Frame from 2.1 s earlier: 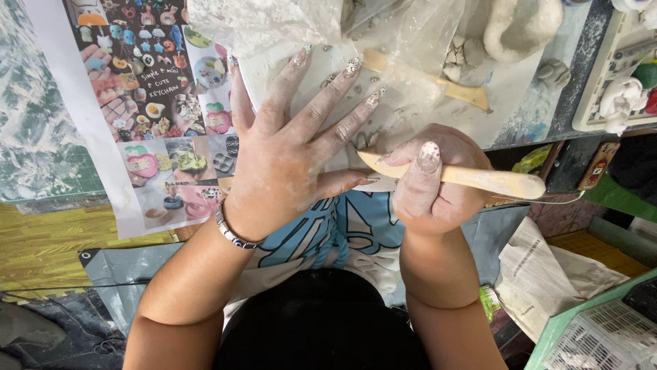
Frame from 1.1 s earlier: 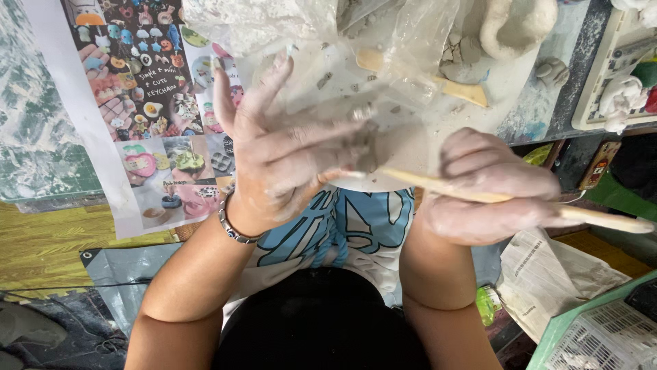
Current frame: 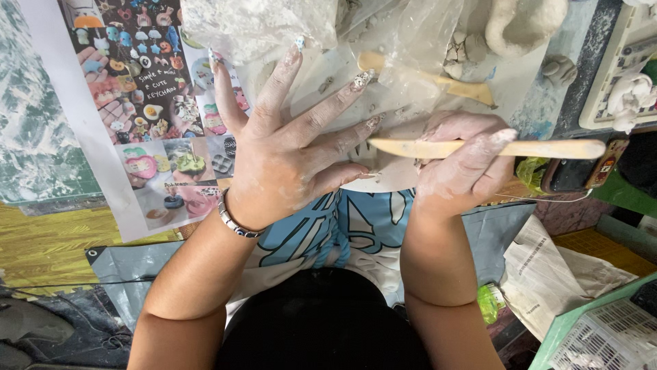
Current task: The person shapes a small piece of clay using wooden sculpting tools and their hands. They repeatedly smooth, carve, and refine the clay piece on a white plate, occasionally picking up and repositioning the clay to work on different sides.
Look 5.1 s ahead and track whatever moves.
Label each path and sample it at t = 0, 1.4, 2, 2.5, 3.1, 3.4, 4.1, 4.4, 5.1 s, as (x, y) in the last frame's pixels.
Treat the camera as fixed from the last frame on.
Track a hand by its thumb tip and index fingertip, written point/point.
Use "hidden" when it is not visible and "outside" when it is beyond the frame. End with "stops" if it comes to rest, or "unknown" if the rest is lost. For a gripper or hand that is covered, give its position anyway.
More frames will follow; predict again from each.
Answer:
wooden sculpting knife: (486, 149) (483, 140) (502, 147) (457, 127) (461, 93) stops
small notched clay piece: (363, 154) (364, 153) (367, 154) (369, 155) (369, 155) (361, 148) (407, 188) (403, 203) (399, 194)
left hand: (362, 180)/(367, 129) (358, 179)/(365, 128) (362, 118)/(362, 53) (316, 141)/(333, 118) (325, 155)/(336, 115) (330, 163)/(336, 116) (376, 185)/(386, 158) (384, 198)/(392, 168) (378, 182)/(375, 160)
right hand: (508, 140)/(456, 137) (512, 132)/(453, 135) (552, 149)/(484, 134) (436, 119)/(438, 99) (344, 173)/(390, 118) (351, 156)/(373, 119) (405, 161)/(439, 128) (403, 160)/(424, 124) (396, 153)/(412, 122)

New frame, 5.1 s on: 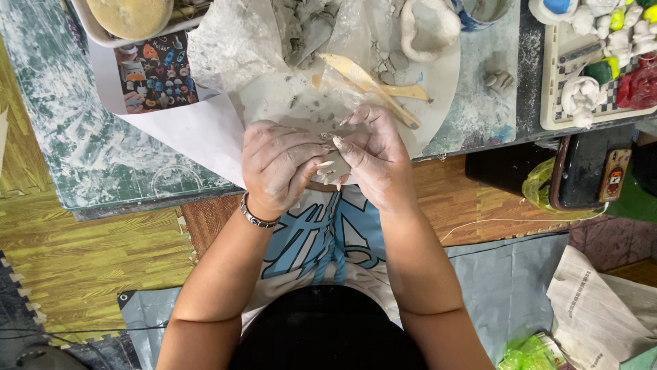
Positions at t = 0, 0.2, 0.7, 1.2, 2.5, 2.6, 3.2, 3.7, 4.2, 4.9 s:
small notched clay piece: (335, 160) (337, 157) (336, 151) (333, 145) hidden hidden hidden outside (325, 116) (333, 152)
left hand: (326, 160)/(321, 144) (318, 164)/(322, 138) (311, 155)/(311, 133) (319, 151)/(314, 136) (334, 179)/(334, 134) (334, 179)/(336, 134) (337, 182)/(337, 139) (314, 168)/(318, 132) (311, 129)/(316, 117) (321, 142)/(317, 150)
right hand: (344, 143)/(353, 121) (352, 143)/(362, 117) (351, 141)/(362, 119) (345, 146)/(360, 126) outside outside outside outside (338, 121)/(343, 115) (340, 162)/(356, 121)

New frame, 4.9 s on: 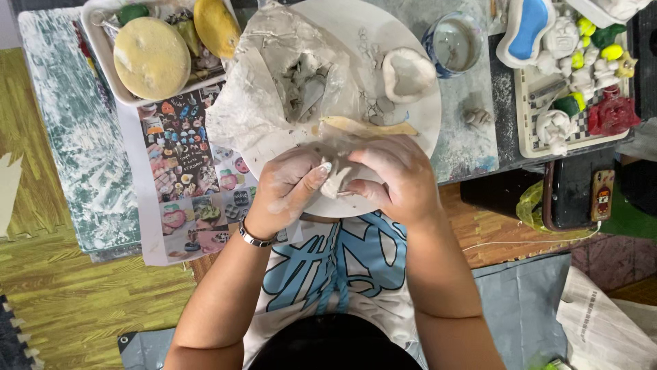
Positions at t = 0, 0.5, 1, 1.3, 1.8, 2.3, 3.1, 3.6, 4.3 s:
small notched clay piece: (336, 180) (335, 188) (333, 189) (332, 190) (332, 194) (328, 187) (346, 169) (351, 169) (340, 173)
left hand: (324, 172)/(321, 178) (332, 169)/(320, 180) (333, 168)/(323, 180) (332, 166)/(317, 182) (332, 173)/(315, 186) (324, 176)/(315, 176) (345, 191)/(330, 178) (349, 189)/(343, 167) (323, 180)/(322, 184)
right hand: (342, 189)/(354, 152) (342, 200)/(349, 177) (340, 199)/(347, 177) (345, 198)/(349, 177) (346, 182)/(354, 171) (338, 180)/(345, 169) (363, 160)/(362, 151) (353, 158)/(351, 156) (384, 165)/(355, 145)

